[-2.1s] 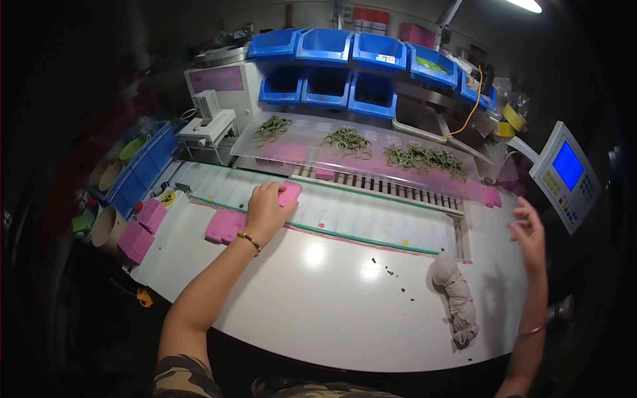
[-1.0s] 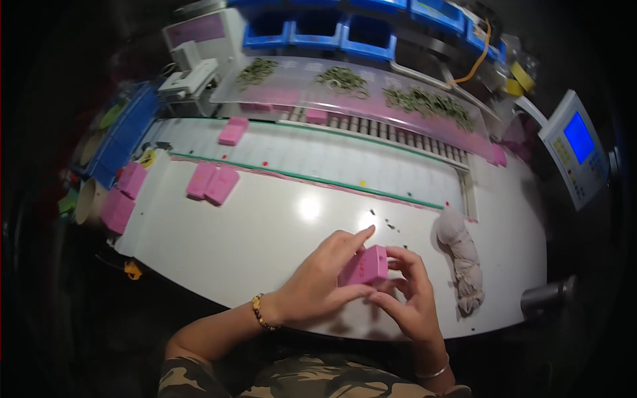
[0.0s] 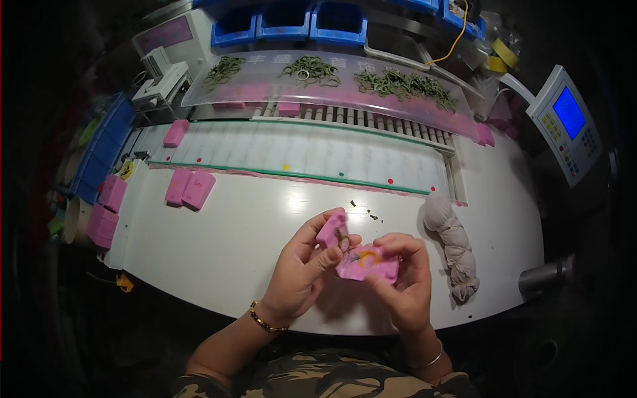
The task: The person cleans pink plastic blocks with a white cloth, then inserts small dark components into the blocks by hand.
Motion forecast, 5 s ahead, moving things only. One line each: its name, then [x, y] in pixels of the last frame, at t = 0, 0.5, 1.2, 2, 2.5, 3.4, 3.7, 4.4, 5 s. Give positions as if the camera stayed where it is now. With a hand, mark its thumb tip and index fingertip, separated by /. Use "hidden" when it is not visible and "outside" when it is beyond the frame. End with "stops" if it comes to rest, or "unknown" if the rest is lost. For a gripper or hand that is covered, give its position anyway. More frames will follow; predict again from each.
pink rubber mold block: [356, 255] [335, 266] [323, 254] [347, 299] [347, 306] [354, 302] [344, 299] stops
dark green wax ring: [343, 242] [338, 259] [355, 279] [365, 257] [379, 259] [379, 255] [362, 245] [365, 256] [362, 251]
left hand: [339, 244]/[338, 215] [323, 220]/[343, 244] [306, 208]/[315, 213] [358, 271]/[363, 265] [360, 275]/[367, 271] [368, 273]/[369, 266] [358, 259]/[354, 261] [358, 264]/[364, 256] [358, 264]/[366, 257]
right hand: [370, 276]/[383, 243] [355, 278]/[360, 253] [366, 282]/[376, 273] [368, 279]/[378, 271] [372, 265]/[372, 257] [372, 261]/[376, 253] [399, 244]/[373, 234] [372, 267]/[369, 252] [371, 266]/[374, 242]

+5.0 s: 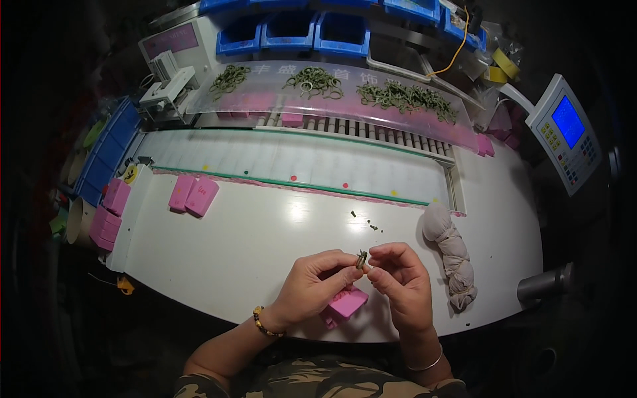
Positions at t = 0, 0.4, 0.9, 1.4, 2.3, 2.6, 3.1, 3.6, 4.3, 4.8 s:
pink rubber mold block: [345, 303] [341, 309] [295, 274] [204, 115] [345, 251] [388, 245] [349, 241] [345, 252] [340, 240] [326, 233]
white knotted cloth pouch: [452, 254] [452, 254] [452, 254] [452, 254] [452, 254] [452, 254] [452, 254] [482, 208] [367, 243] [370, 258]
dark green wax ring: [361, 260] [360, 257] [318, 215] hidden hidden hidden hidden hidden hidden hidden
left hand: [357, 272]/[365, 265] [355, 268]/[362, 271] [315, 231]/[321, 232] [219, 86]/[219, 91] [342, 196]/[354, 211] [368, 215]/[387, 229] [336, 189]/[370, 222] [340, 207]/[366, 228] [332, 198]/[362, 221] [301, 200]/[336, 191]
right hand: [370, 274]/[373, 251] [368, 272]/[368, 251] [395, 265]/[397, 248] [408, 293]/[412, 283] [352, 293]/[357, 265] [384, 271]/[372, 254] [414, 267]/[413, 241] [457, 231]/[474, 192] [395, 265]/[368, 236] [399, 280]/[369, 252]

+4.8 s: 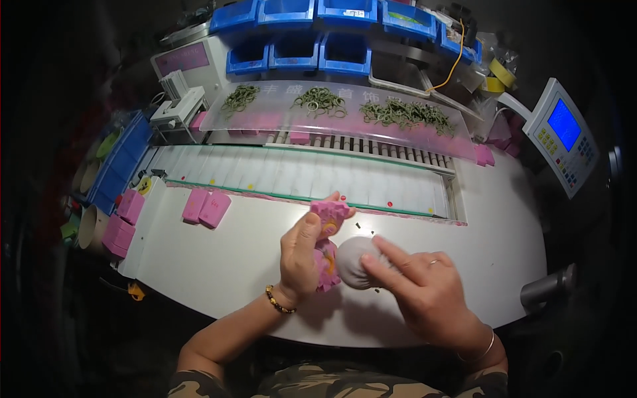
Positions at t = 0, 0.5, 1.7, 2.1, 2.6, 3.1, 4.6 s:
pink rubber mold block: [327, 242] [299, 213] [352, 235] [257, 159] [222, 158] stops
pink rubber mold block: [214, 209] [214, 209] [214, 209] [214, 209] [221, 221] [355, 296] [340, 293]
white knotted cloth pouch: [368, 265] [413, 253] [441, 260] stops
left hand: [306, 214]/[338, 206] [271, 197]/[302, 185] [346, 255]/[346, 224] [268, 166]/[254, 159] [234, 230]/[216, 203] [353, 314]/[368, 252] [344, 249]/[341, 266]
right hand: [398, 286]/[368, 260] [427, 271]/[406, 249] [384, 254]/[389, 221] [394, 291]/[398, 263] [381, 296]/[383, 271] [348, 317]/[359, 272] [353, 294]/[358, 261]

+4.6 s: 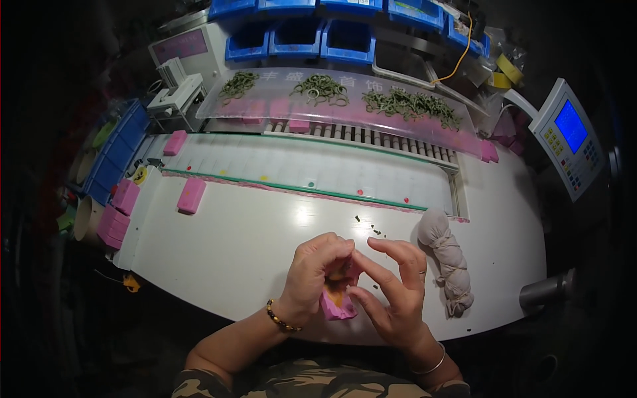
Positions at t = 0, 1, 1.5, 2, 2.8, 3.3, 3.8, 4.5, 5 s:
pink rubber mold block: [339, 290] [335, 302] [354, 301] [350, 304] [343, 237] [348, 254] [346, 241] [327, 248] [332, 257]
dark green wax ring: hidden [390, 243] [370, 267] [372, 268] [387, 259] [393, 254] [402, 256] [387, 245] [367, 259]
left hand: [345, 242]/[341, 260] [346, 239]/[364, 263] [362, 275]/[367, 263] [360, 283]/[361, 276] [332, 242]/[326, 222] [331, 251]/[330, 230] [351, 257]/[344, 238] [306, 244]/[319, 235] [342, 266]/[344, 254]
right hand: [353, 290]/[359, 256] [395, 268]/[402, 265] [374, 279]/[379, 276] [370, 278]/[370, 264] [390, 256]/[393, 255] [393, 253]/[397, 253] [400, 255]/[406, 261] [387, 257]/[387, 249] [371, 267]/[386, 258]

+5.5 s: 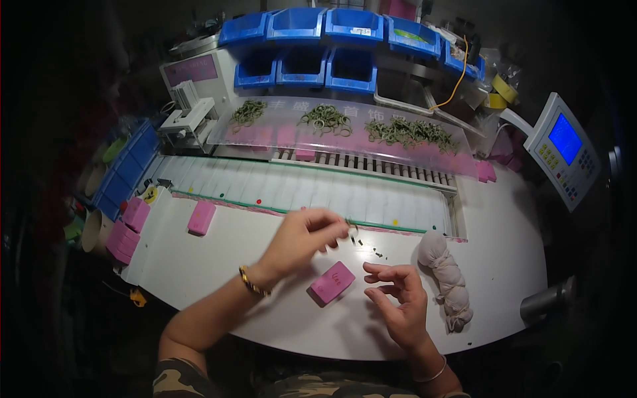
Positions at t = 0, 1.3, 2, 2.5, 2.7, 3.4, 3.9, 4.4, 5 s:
pink rubber mold block: [330, 284] [376, 290] [346, 274] [342, 275] [339, 276] [336, 264] [311, 235] [361, 258] [373, 275]
white knotted cloth pouch: [447, 279] [447, 279] [447, 279] [435, 262] [463, 235] [364, 288] [410, 268] [451, 274] [451, 274]
left hand: [343, 225]/[345, 228] [361, 307]/[378, 269] [331, 223]/[374, 251] [333, 228]/[366, 250] [330, 230]/[362, 247] [331, 245]/[347, 219] [292, 218]/[314, 206] [354, 252]/[352, 245] [356, 295]/[364, 265]
right hand: [369, 291]/[381, 276] [379, 302]/[390, 272] [357, 320]/[363, 298] [443, 268]/[437, 235] [442, 264]/[444, 229] [389, 309]/[358, 286] [421, 288]/[400, 265] [397, 277]/[399, 245] [386, 279]/[388, 251]

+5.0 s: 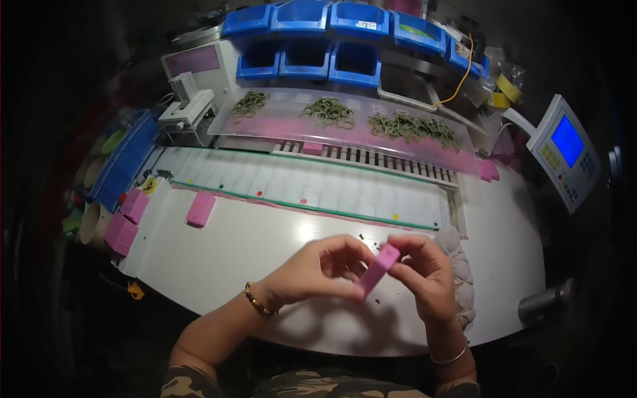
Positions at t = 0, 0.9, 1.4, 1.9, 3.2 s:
pink rubber mold block: [377, 271] [269, 166] stops
pink rubber mold block: [201, 209] [204, 201] [346, 271] [361, 267] [343, 285]
left hand: [358, 291]/[367, 260] [232, 196]/[210, 178] [352, 291]/[354, 234] [354, 288]/[348, 229] [334, 244]/[342, 245]
right hand: [388, 275]/[392, 246] [409, 308]/[410, 303] [348, 296]/[363, 256] [375, 282]/[378, 246] [359, 286]/[360, 280]

